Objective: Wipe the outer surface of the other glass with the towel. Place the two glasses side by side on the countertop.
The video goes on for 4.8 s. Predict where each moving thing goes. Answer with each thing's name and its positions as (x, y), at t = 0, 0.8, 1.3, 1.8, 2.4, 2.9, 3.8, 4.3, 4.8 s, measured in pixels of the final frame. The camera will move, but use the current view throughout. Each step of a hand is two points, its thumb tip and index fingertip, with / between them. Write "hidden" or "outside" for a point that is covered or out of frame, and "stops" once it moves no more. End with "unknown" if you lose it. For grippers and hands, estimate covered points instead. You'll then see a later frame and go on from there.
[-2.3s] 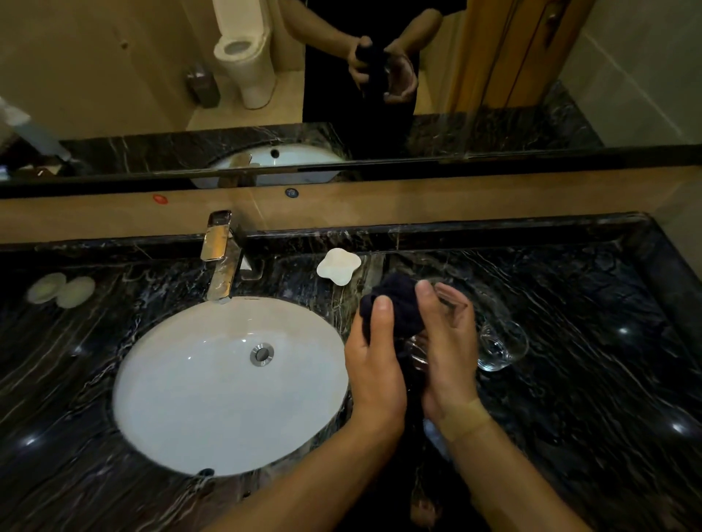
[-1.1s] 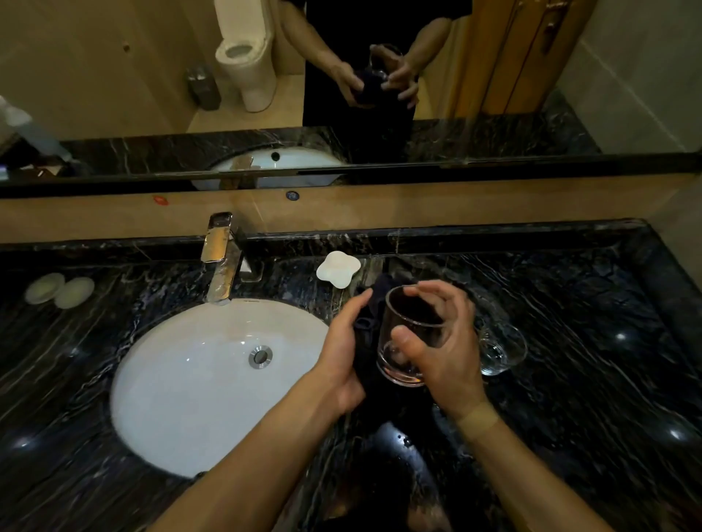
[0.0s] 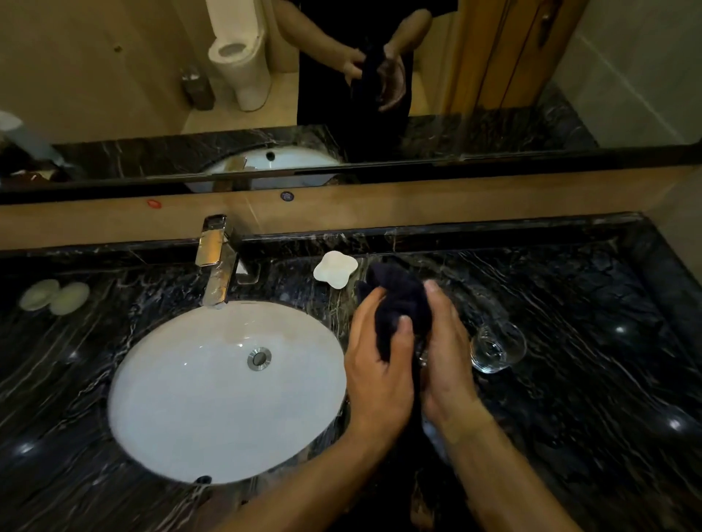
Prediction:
dark navy towel: (397, 305) (382, 299) (376, 374) (376, 395) (374, 408) (359, 316) (378, 291) stops
clear drinking glass: (421, 340) (425, 321) (404, 321) (417, 321) (446, 343) (454, 391) (490, 425) (505, 434) (506, 438)
clear drinking glass: (498, 347) (498, 347) (498, 347) (498, 347) (498, 347) (498, 347) (498, 347) (514, 345) (487, 363)
left hand: (404, 315)/(394, 282) (384, 296)/(388, 289) (371, 304)/(408, 312) (372, 342)/(404, 347) (361, 369)/(392, 372) (360, 317)/(362, 300) (443, 341)/(441, 303) (513, 381)/(494, 322) (486, 389)/(465, 342)
right hand: (422, 285)/(400, 292) (403, 295)/(419, 288) (374, 341)/(405, 283) (381, 347)/(417, 285) (412, 373)/(443, 311) (419, 415)/(453, 368) (456, 436)/(500, 403) (467, 443)/(516, 411) (468, 451)/(514, 413)

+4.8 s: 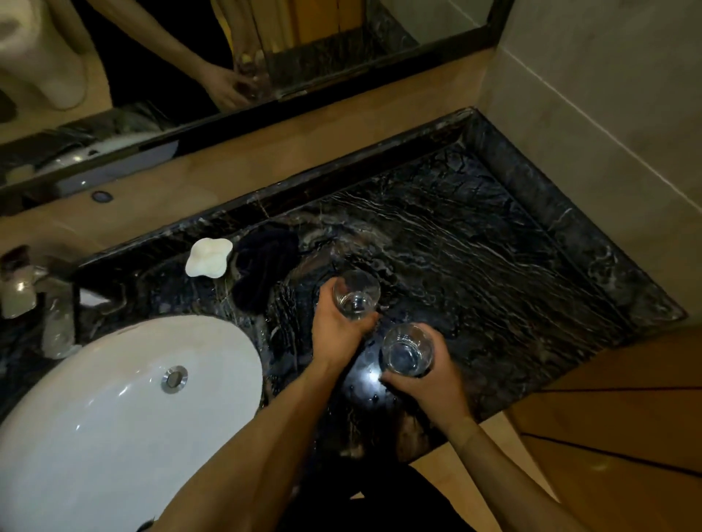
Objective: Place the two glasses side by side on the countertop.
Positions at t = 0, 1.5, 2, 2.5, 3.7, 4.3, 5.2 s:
clear drinking glass: (407, 351) outside outside outside outside outside outside
clear drinking glass: (356, 295) hidden hidden outside outside outside outside
left hand: (381, 316)/(350, 281) outside outside outside outside outside outside
right hand: (380, 377)/(407, 327) outside outside outside outside outside outside

